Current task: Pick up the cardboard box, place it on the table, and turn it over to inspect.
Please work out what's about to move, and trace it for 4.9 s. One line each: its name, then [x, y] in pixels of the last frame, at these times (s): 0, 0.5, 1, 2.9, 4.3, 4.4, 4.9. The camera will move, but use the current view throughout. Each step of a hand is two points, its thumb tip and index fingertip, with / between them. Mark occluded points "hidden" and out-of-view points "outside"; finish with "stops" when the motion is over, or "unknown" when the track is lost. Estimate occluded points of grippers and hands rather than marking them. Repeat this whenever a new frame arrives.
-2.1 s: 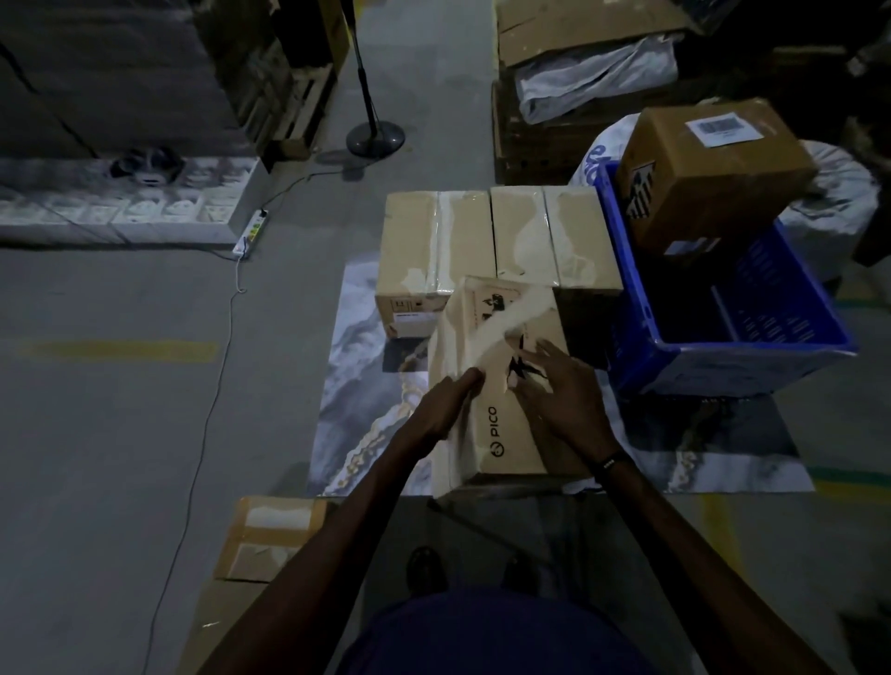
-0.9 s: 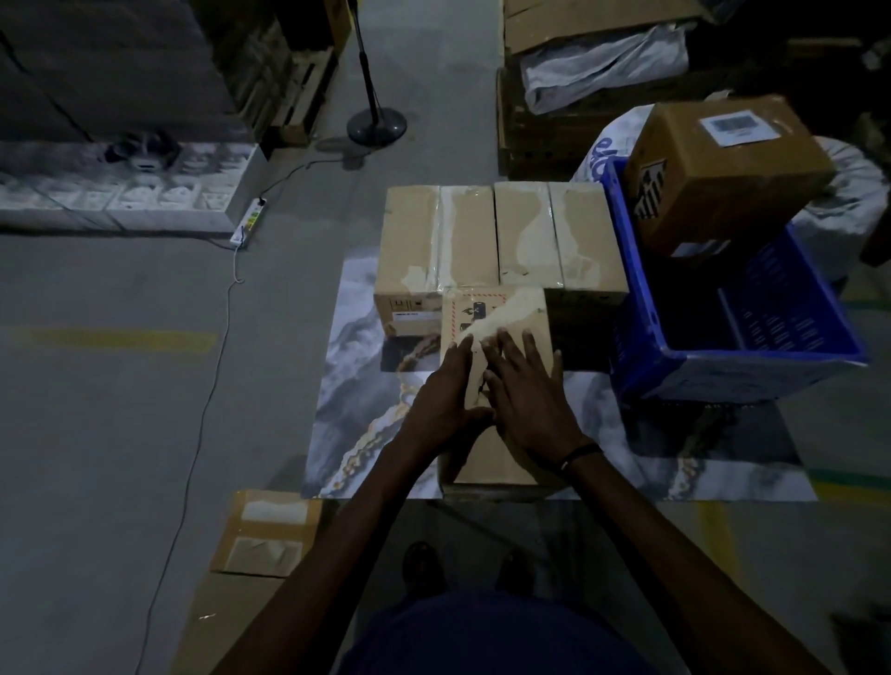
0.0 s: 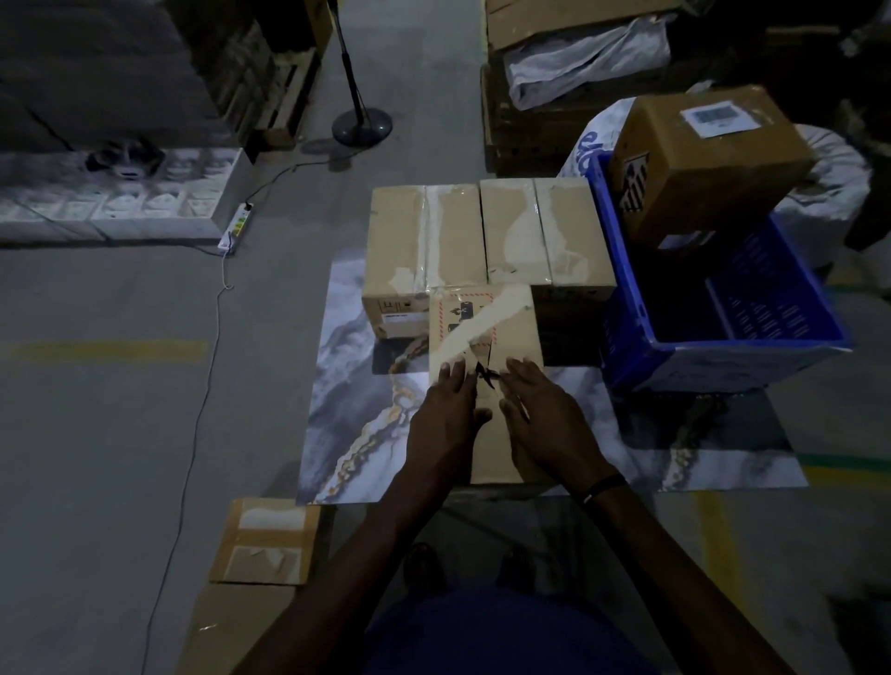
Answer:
torn PICO cardboard box with barcode label: [487, 387] [488, 386] [498, 393] [483, 390] [479, 402] [480, 401] [615, 342]
left hand: [485, 413]/[472, 366] [489, 412]/[470, 370] [500, 417]/[471, 372] [485, 375]/[418, 323] [403, 337]/[419, 332] [415, 333]/[417, 313] [521, 295]/[478, 210]
right hand: [508, 398]/[507, 368] [501, 391]/[545, 345] [512, 392]/[536, 351] [532, 351]/[545, 332] [565, 334]/[571, 313] [572, 335]/[584, 302] [767, 281]/[738, 251]

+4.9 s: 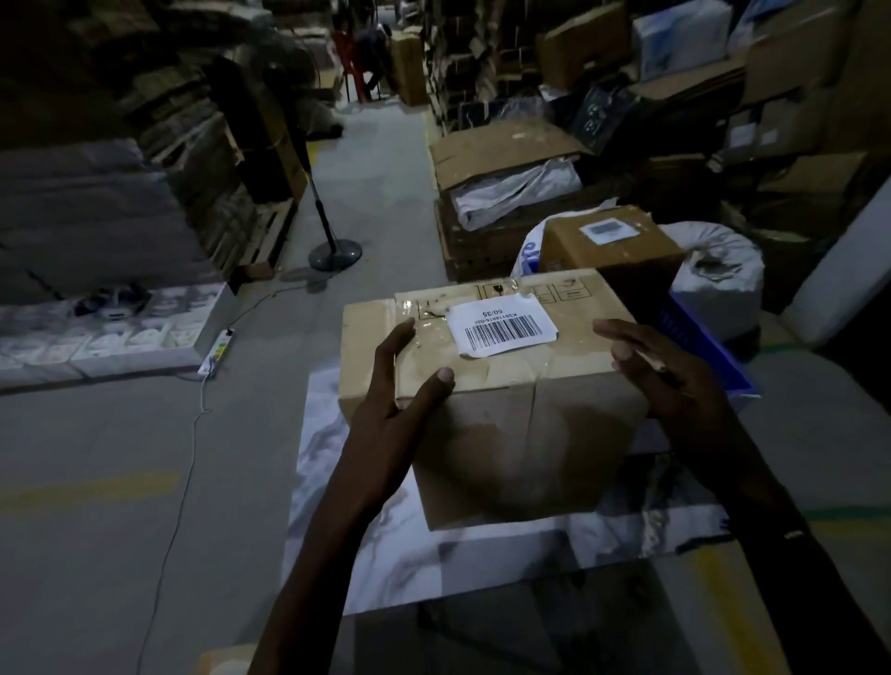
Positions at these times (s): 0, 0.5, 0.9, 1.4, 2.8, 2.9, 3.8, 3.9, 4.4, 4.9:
torn PICO cardboard box with barcode label: [518, 397] [678, 262] [694, 265] [658, 297] [636, 319] stops
left hand: [448, 371]/[414, 316] [672, 220]/[623, 172] [704, 218]/[663, 182] [662, 269]/[628, 242] [600, 323]/[588, 315] [586, 348]/[576, 340] outside outside outside outside
right hand: [620, 343]/[600, 325] [858, 190]/[824, 179] [828, 199]/[807, 191] [750, 262]/[736, 251] [676, 297]/[670, 284] [655, 316]/[645, 304] [327, 642]/[311, 632] [287, 663]/[270, 655] outside outside/[236, 646]

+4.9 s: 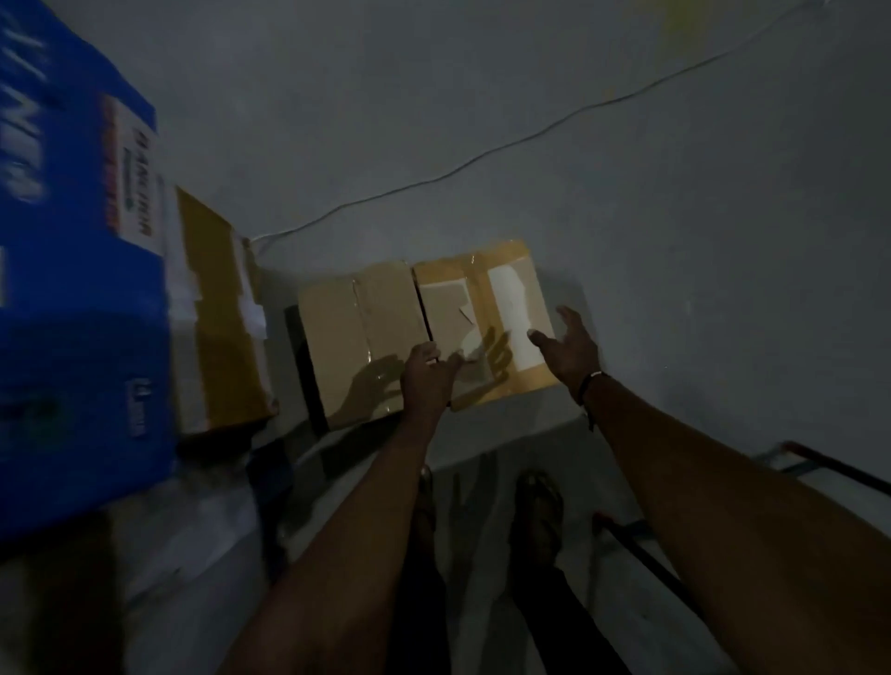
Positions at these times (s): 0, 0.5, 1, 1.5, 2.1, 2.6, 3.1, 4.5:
cardboard box with orange tape: [486, 324] [485, 325] [493, 324] [509, 297] hidden hidden hidden hidden
left hand: [458, 357]/[438, 350] [458, 352]/[429, 341] [471, 338]/[442, 331] [472, 312]/[448, 296] unknown
right hand: [530, 332]/[560, 309] [522, 320]/[544, 313] [537, 316]/[547, 313] [563, 294]/[571, 289] unknown

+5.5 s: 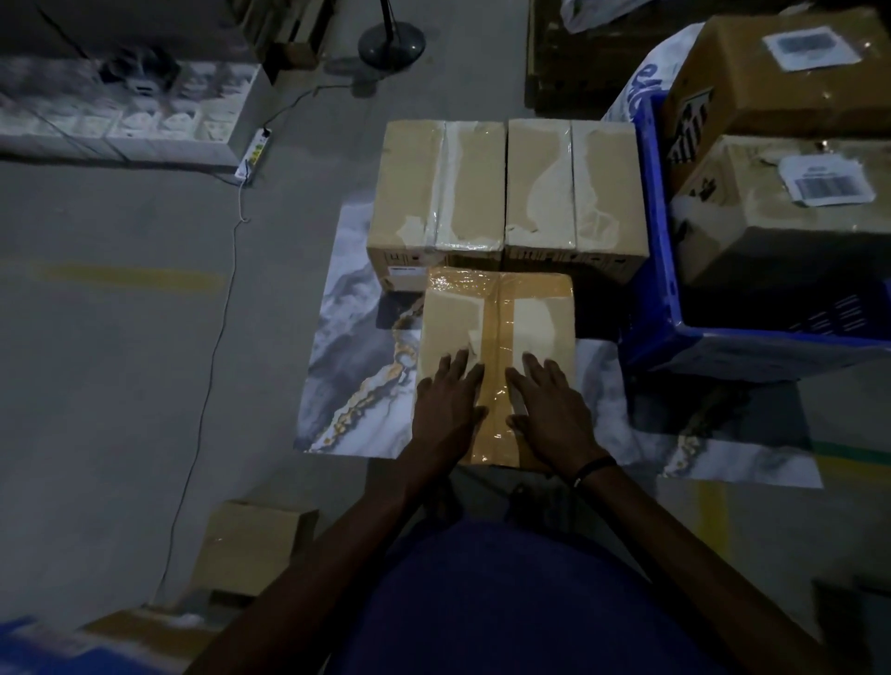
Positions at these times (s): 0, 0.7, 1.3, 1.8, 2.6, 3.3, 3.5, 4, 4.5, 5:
cardboard box with orange tape: [497, 366] [496, 369] [497, 368] [500, 366] [500, 369] [511, 430] [525, 454] [547, 381] [539, 349] [543, 341]
left hand: [483, 404]/[480, 359] [480, 444]/[482, 402] [488, 414]/[482, 374] [489, 390]/[485, 337] [472, 456]/[453, 405] [459, 448]/[456, 411] [482, 435]/[473, 380] [533, 384]/[513, 314] [527, 334]/[506, 301] [547, 347]/[523, 297]
right hand: [509, 418]/[513, 365] [513, 454]/[510, 400] [510, 423]/[512, 383] [516, 381]/[522, 340] [540, 431]/[550, 392] [569, 457]/[578, 417] [593, 426]/[606, 390] [598, 350]/[599, 319] [582, 318]/[575, 299] [566, 332]/[572, 296]

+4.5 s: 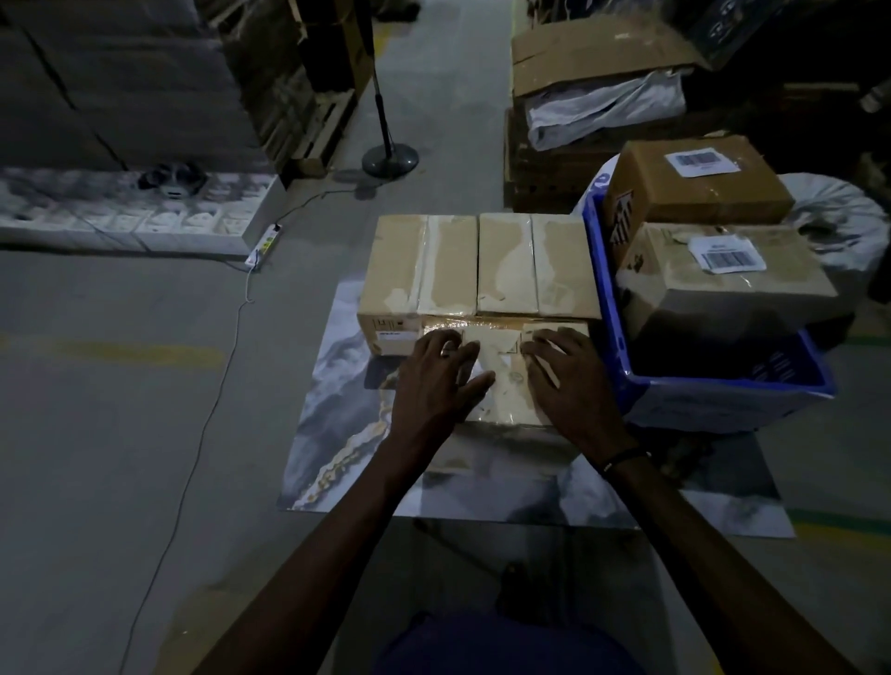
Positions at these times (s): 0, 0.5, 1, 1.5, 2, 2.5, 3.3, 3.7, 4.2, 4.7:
cardboard box with orange tape: [501, 390] [505, 384] [502, 383] [501, 378] [498, 375] [500, 379] [505, 389] [503, 395] [513, 474] [512, 471]
left hand: [489, 375]/[472, 350] [506, 387]/[486, 346] [501, 394]/[494, 376] [491, 404]/[492, 395] [500, 391]/[502, 351] [496, 390]/[487, 387] [502, 410]/[494, 393] [453, 433]/[462, 403] [462, 424]/[458, 384] [493, 462]/[478, 375]
right hand: [536, 362]/[530, 347] [523, 374]/[528, 346] [521, 385]/[519, 364] [519, 385]/[518, 372] [516, 369]/[521, 347] [522, 384]/[522, 358] [537, 403]/[530, 385] [551, 445]/[558, 402] [575, 406]/[575, 384] [543, 405]/[550, 369]

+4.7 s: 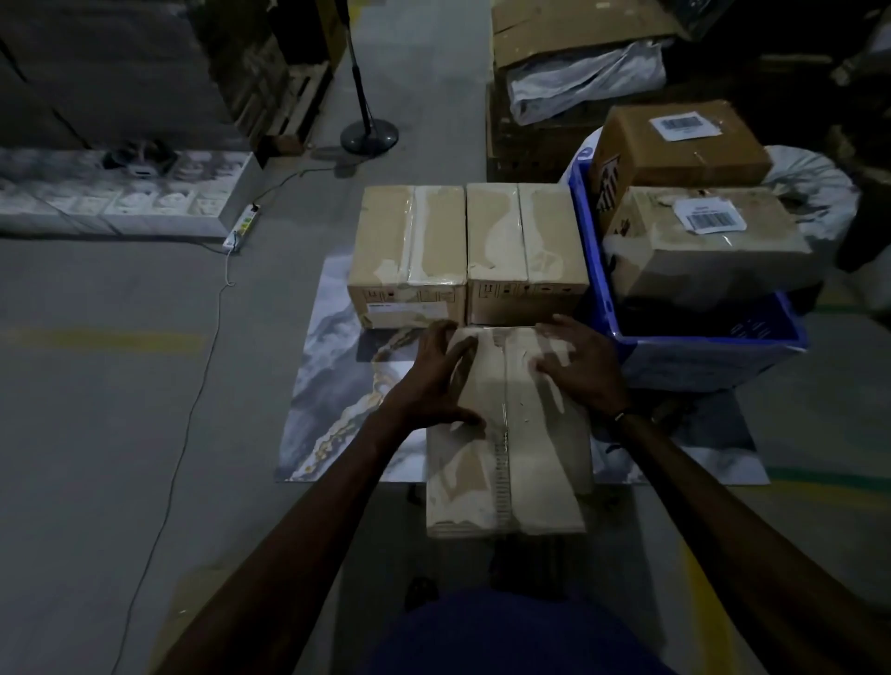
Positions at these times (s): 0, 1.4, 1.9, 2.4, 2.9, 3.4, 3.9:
cardboard box with orange tape: [508, 429] [503, 407] [502, 405] [501, 408] [503, 409] [501, 408] [502, 416]
left hand: [490, 419]/[473, 338] [494, 443]/[486, 400] [508, 490]/[498, 441] [498, 449]/[492, 405] [502, 424]/[492, 381] [494, 475]/[487, 436] [465, 496]/[469, 473]
right hand: [536, 365]/[542, 330] [519, 431]/[516, 391] [525, 476]/[522, 435] [522, 446]/[522, 413] [524, 410]/[523, 384] [534, 448]/[535, 416] [549, 502]/[558, 461]

